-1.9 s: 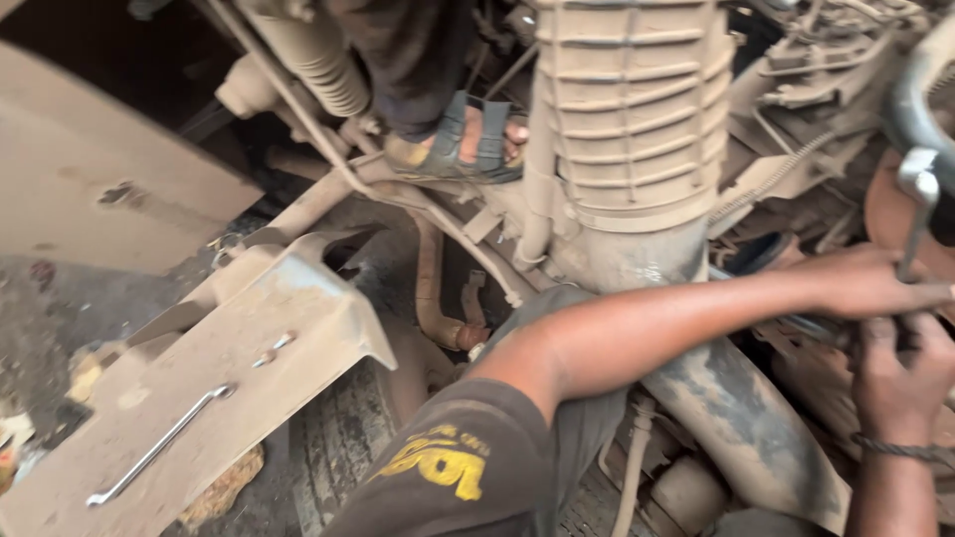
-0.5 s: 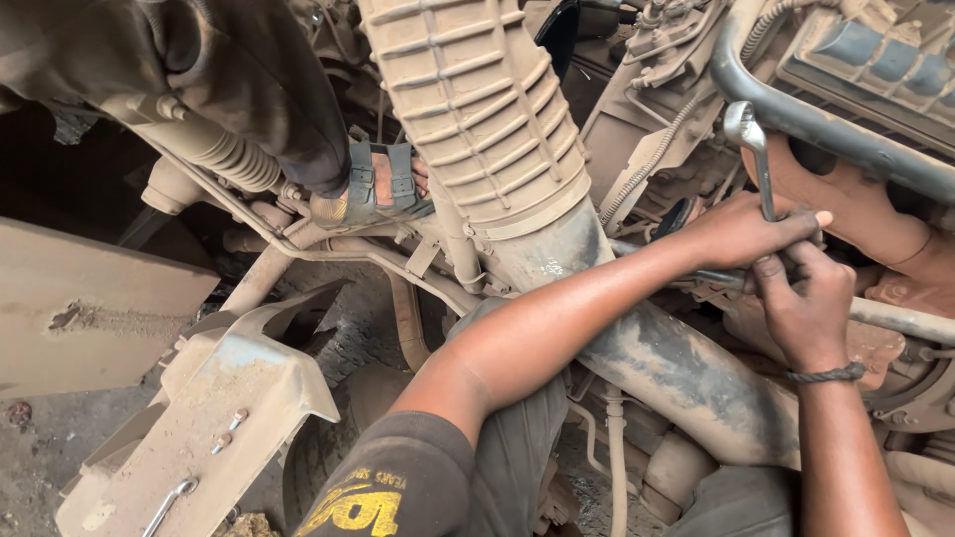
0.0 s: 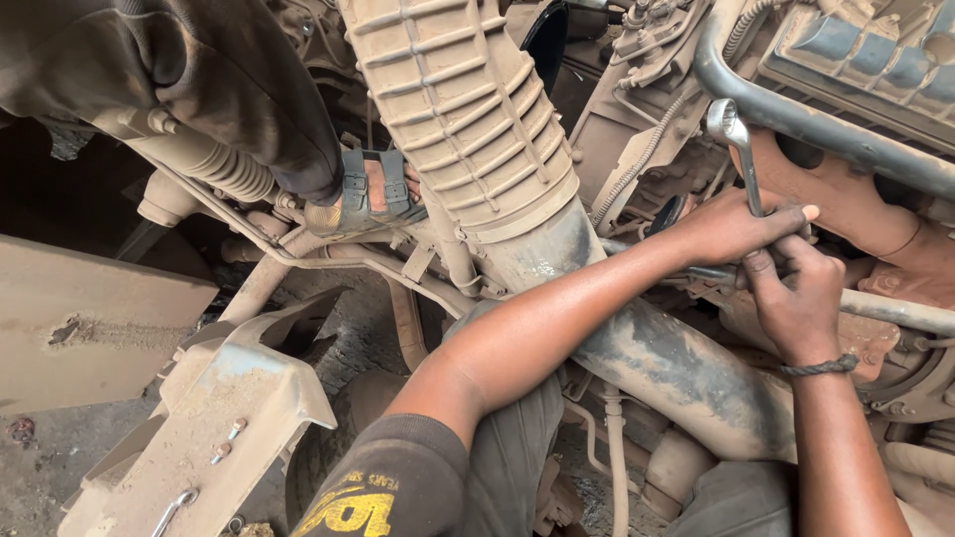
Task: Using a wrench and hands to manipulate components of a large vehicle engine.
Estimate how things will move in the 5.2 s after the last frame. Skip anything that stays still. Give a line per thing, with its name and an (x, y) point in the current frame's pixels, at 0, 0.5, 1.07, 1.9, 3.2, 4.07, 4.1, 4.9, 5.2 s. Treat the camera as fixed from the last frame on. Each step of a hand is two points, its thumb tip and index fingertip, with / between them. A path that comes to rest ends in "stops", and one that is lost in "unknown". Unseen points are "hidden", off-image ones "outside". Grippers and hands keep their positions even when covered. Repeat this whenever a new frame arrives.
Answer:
silver double-ended ring wrench: (754, 203) (755, 205) (753, 206) (737, 209) (738, 212) (735, 211) (738, 211) (762, 183) (765, 185)
left hand: (815, 214)/(799, 237) (816, 216)/(800, 241) (815, 218)/(800, 243) (795, 218)/(782, 240) (775, 189)/(768, 224) (765, 185)/(754, 221) (767, 184)/(754, 220) (777, 168)/(745, 204) (790, 189)/(754, 206)
right hand: (745, 242)/(747, 260) (745, 244)/(747, 258) (747, 246)/(747, 259) (740, 254)/(743, 256) (749, 238)/(766, 219) (751, 234)/(771, 211) (753, 232)/(773, 210) (774, 227)/(784, 232) (742, 234)/(749, 238)

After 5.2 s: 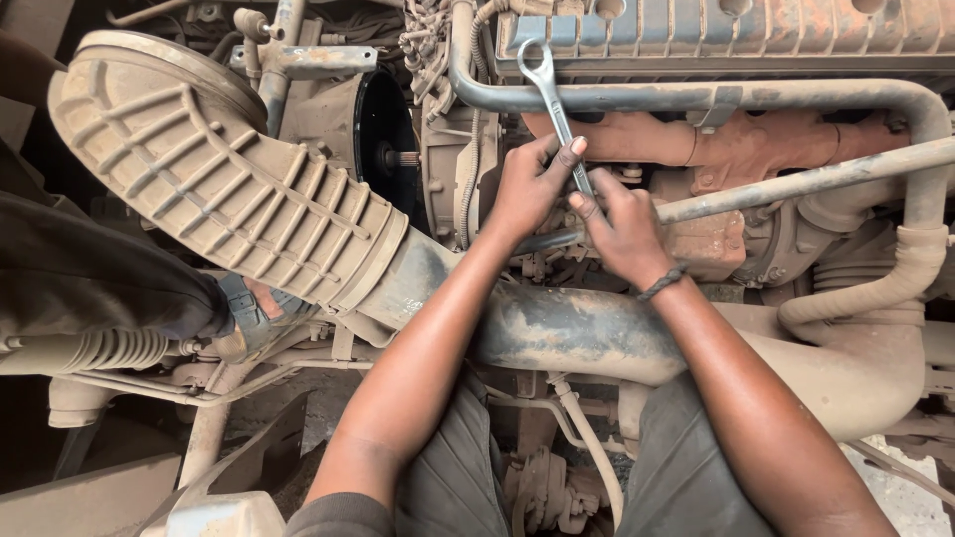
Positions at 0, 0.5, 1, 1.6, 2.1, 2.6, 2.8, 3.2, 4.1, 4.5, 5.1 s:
silver double-ended ring wrench: (567, 145) (580, 159) (578, 166) (555, 207) (518, 186) (517, 180) (517, 205) (518, 150) (448, 132) (453, 131) (504, 154)
left hand: (582, 141)/(571, 164) (590, 149)/(581, 163) (586, 151)/(574, 152) (599, 209)/(605, 194) (561, 184)/(549, 185) (559, 182)/(546, 185) (561, 200)/(548, 198) (588, 168)/(569, 167) (475, 128)/(481, 124) (490, 119)/(480, 120) (540, 124)/(528, 122)
right hand: (570, 193)/(582, 192) (576, 192)/(580, 192) (590, 180)/(590, 170) (656, 144)/(664, 120) (609, 196)/(602, 176) (609, 191)/(599, 184) (607, 194)/(597, 186) (605, 194)/(596, 180) (590, 184)/(599, 158) (591, 183)/(602, 158) (600, 170)/(611, 142)

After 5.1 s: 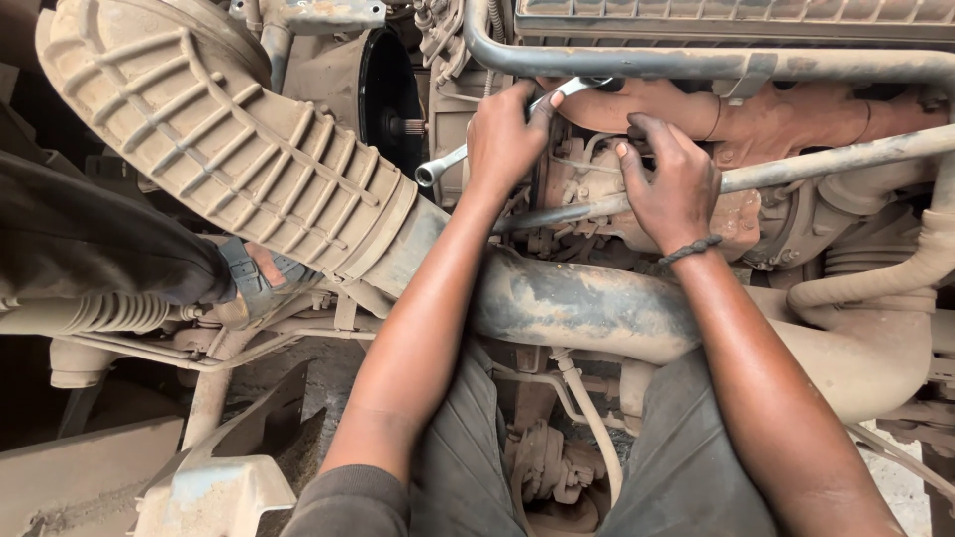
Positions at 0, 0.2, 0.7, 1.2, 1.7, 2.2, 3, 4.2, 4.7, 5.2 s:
silver double-ended ring wrench: (516, 127) (518, 132) (536, 145) (563, 172) (574, 169) (560, 178) (595, 176) (609, 196) stops
left hand: (557, 94)/(543, 93) (564, 97)/(549, 98) (579, 117)/(564, 121) (609, 180)/(611, 135) (605, 169)/(609, 141) (608, 180)/(603, 152) (650, 181)/(653, 156) (652, 199)/(654, 183) stops
right hand: (620, 146)/(633, 117) (618, 150)/(631, 121) (611, 159)/(626, 129) (629, 140)/(644, 143) (640, 141)/(658, 143) (635, 147)/(648, 141) (684, 139)/(673, 135) (683, 148)/(674, 141) (682, 147)/(673, 137) (686, 148)/(697, 106)

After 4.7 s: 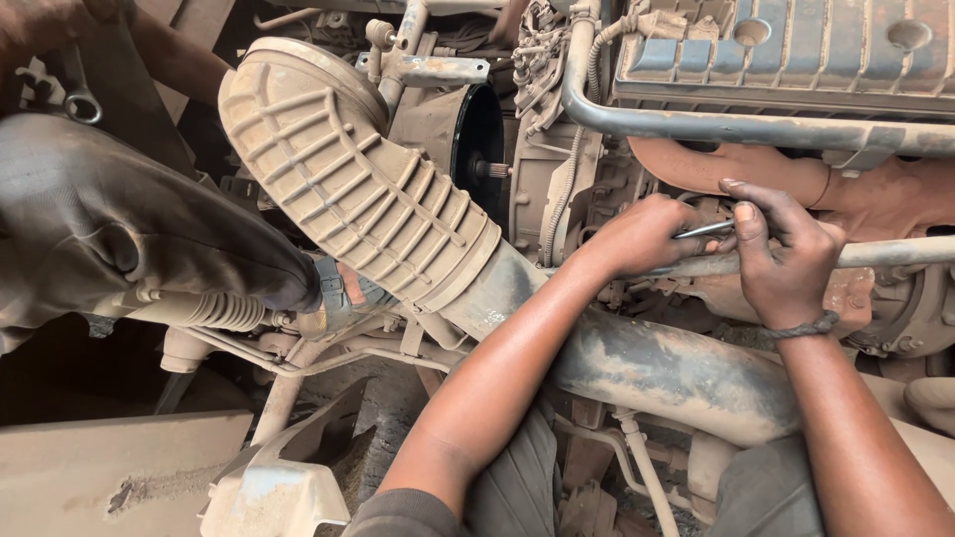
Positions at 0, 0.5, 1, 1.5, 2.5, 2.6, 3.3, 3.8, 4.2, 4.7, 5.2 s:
silver double-ended ring wrench: (664, 239) (663, 237) (694, 225) (660, 221) (659, 220) (657, 223) (654, 235) (660, 237) (656, 245) (654, 215) (669, 222)
left hand: (711, 249)/(712, 233) (714, 249)/(716, 229) (720, 232)/(721, 207) (698, 230)/(701, 210) (711, 229)/(706, 205) (710, 233)/(704, 210) (706, 247)/(700, 213) (702, 251)/(702, 225) (707, 257)/(709, 226) (683, 218)/(695, 199) (682, 227)/(676, 212)
right hand: (742, 200)/(735, 190) (746, 202)/(760, 163) (738, 221)/(772, 153) (726, 212)/(737, 169) (737, 204)/(753, 174) (739, 202)/(751, 173) (750, 192)/(748, 180) (754, 188)/(752, 168) (752, 190)/(748, 178) (710, 192)/(736, 144) (751, 213)/(807, 154)

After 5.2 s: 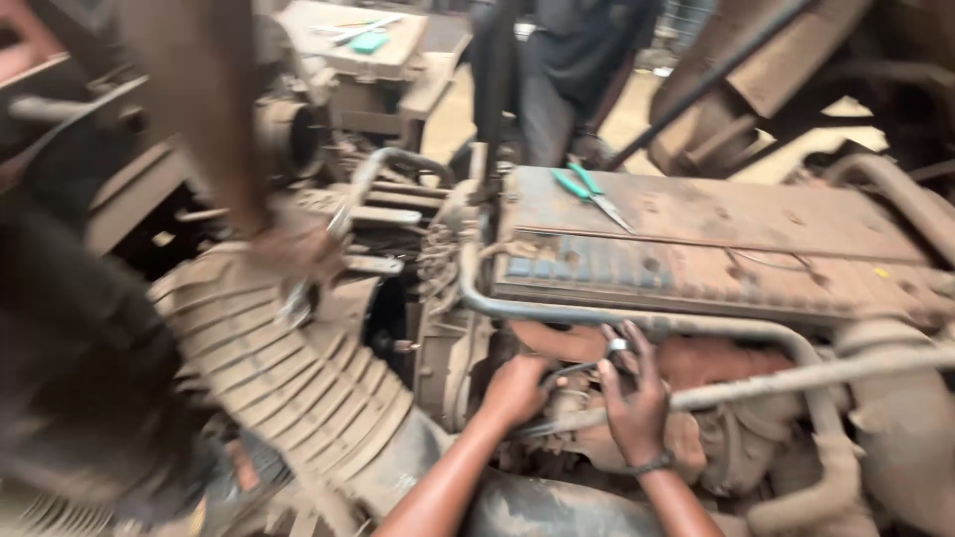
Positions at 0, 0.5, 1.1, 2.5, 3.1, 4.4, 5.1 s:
silver double-ended ring wrench: (555, 374) (549, 351) (543, 386) (539, 383) stops
left hand: (565, 380)/(559, 369) (553, 356)/(549, 351) (556, 385)/(554, 377) (556, 381)/(543, 388) (556, 379)/(548, 378) stops
right hand: (605, 364)/(628, 325) (615, 357)/(625, 330) (599, 360)/(605, 335) (569, 399)/(561, 377) (564, 399)/(561, 373) (570, 389)/(570, 376) (522, 395)/(531, 382)

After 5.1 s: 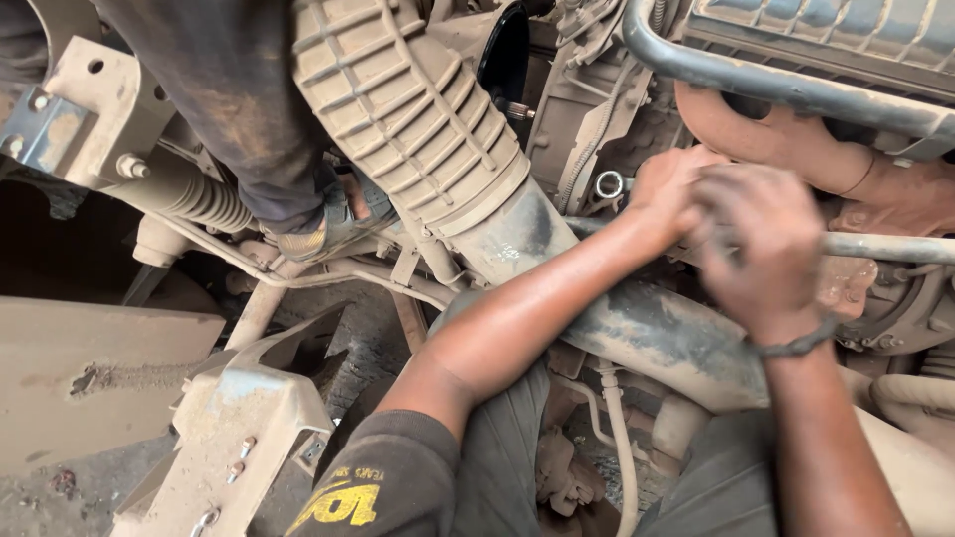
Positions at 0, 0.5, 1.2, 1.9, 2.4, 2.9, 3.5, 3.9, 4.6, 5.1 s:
left hand: (726, 185)/(718, 188) (706, 174)/(706, 179) (724, 176)/(708, 177) (725, 162)/(720, 168) (727, 166)/(727, 167) (715, 174)/(715, 175) (709, 184)/(706, 192) (709, 185)/(706, 194) (708, 189)/(704, 201) (727, 193)/(732, 185)
right hand: (681, 208)/(699, 192) (530, 331)/(528, 236) (632, 266)/(604, 180) (542, 330)/(546, 226) (520, 345)/(513, 262) (606, 230)/(616, 206) (587, 276)/(592, 254) (610, 251)/(606, 233) (544, 328)/(548, 284) (712, 197)/(715, 182)

